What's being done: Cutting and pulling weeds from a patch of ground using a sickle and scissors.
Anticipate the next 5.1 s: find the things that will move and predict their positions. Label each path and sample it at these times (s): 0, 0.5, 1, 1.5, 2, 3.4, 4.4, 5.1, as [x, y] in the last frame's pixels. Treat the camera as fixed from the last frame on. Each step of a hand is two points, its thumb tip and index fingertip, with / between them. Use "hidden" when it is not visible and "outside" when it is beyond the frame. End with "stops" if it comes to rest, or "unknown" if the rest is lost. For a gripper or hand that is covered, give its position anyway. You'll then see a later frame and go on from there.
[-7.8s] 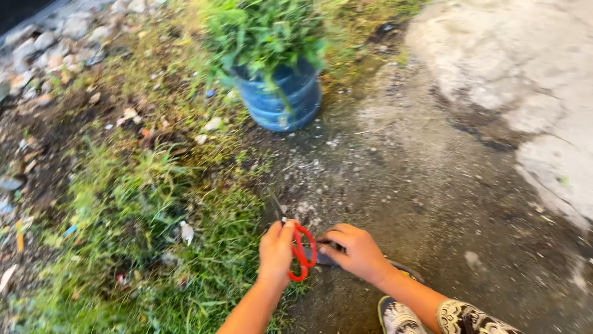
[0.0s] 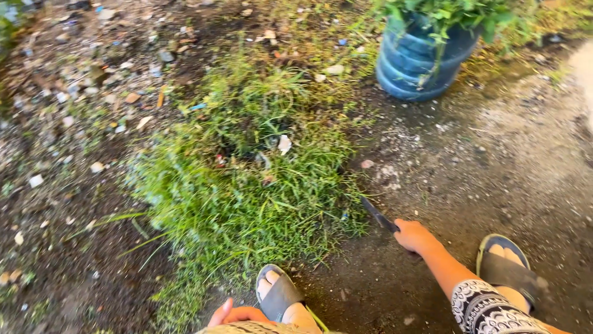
sickle with yellow-marked handle: [383, 220] [423, 195] [448, 204] [444, 211] [407, 232] [405, 247] [429, 233] [409, 248]
left hand: [229, 304]/[264, 325] [288, 293]/[301, 304] [302, 275]/[314, 278] [302, 270]/[313, 269] [308, 276]/[318, 277] [315, 289]/[319, 287] [309, 279]/[313, 280] [312, 281]/[314, 279]
right hand: [398, 233]/[398, 230] [430, 226]/[437, 232] [442, 220]/[447, 235] [437, 227]/[437, 240] [412, 248]/[423, 259] [414, 267]/[430, 274] [439, 256]/[449, 262] [423, 273]/[434, 271]

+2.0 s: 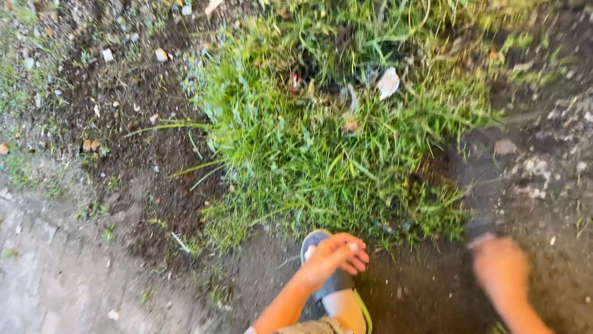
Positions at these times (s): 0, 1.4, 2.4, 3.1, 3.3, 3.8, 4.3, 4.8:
sickle with yellow-marked handle: [482, 218] [473, 233] [513, 228] [476, 235] [483, 215] [459, 244] [466, 239] [503, 213]
left hand: [353, 244]/[363, 246] [354, 252]/[357, 250] [349, 241]/[353, 241] stops
right hand: [483, 239]/[490, 253] [476, 260]/[493, 272] [517, 259]/[526, 268] [485, 269]/[498, 270] [496, 239]/[503, 258] [463, 264]/[477, 266] [480, 274]/[491, 278] [493, 247]/[508, 263]

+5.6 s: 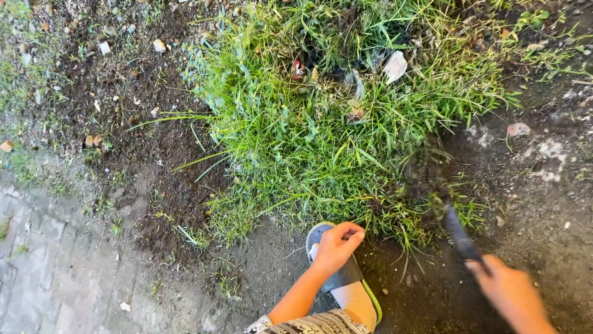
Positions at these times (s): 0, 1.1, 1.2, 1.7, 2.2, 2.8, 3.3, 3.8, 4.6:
sickle with yellow-marked handle: [461, 237] [535, 199] [449, 218] [447, 227] [447, 227] [535, 209] [464, 226] [462, 243] [559, 195]
right hand: [469, 265]/[482, 268] [520, 209]/[517, 226] [460, 239]/[470, 241] [453, 248]/[465, 255] [452, 253]/[462, 250] [510, 243]/[523, 260] [475, 253]/[488, 264] [473, 273]/[488, 280] [546, 228]/[562, 239]

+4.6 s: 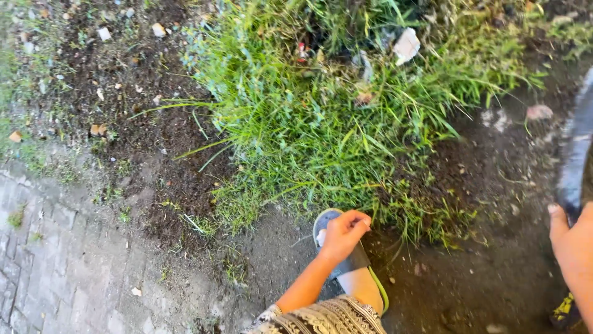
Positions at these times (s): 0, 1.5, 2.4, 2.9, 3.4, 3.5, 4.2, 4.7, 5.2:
sickle with yellow-marked handle: [572, 184] hidden hidden hidden [580, 193] stops
clump of cut weeds: hidden [472, 217] [497, 203] [523, 206] [481, 55] outside hidden hidden hidden
right hand: [556, 217]/[573, 229] [442, 198]/[445, 168] [483, 216]/[494, 174] [511, 231]/[513, 197] [488, 46]/outside [488, 10]/outside [438, 171]/[460, 169] [430, 166]/[438, 158] [489, 186]/[494, 190]

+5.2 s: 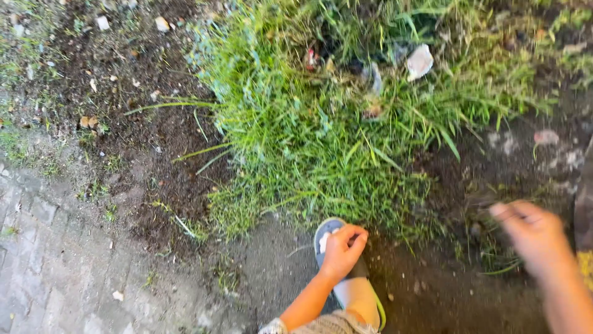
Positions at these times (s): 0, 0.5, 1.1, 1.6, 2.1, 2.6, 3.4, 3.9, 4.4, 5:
small tuft of weeds with roots: hidden hidden [414, 231] [473, 201] [432, 223] [445, 206] [466, 177] hidden hidden hidden
right hand: [492, 208]/[496, 213] [483, 191]/[502, 196] [419, 239]/[419, 224] [463, 205]/[470, 208] [440, 233]/[440, 217] [428, 201]/[421, 179] [469, 187]/[462, 175] [438, 193]/[458, 169] [421, 174]/[421, 165] [405, 156]/[408, 141]

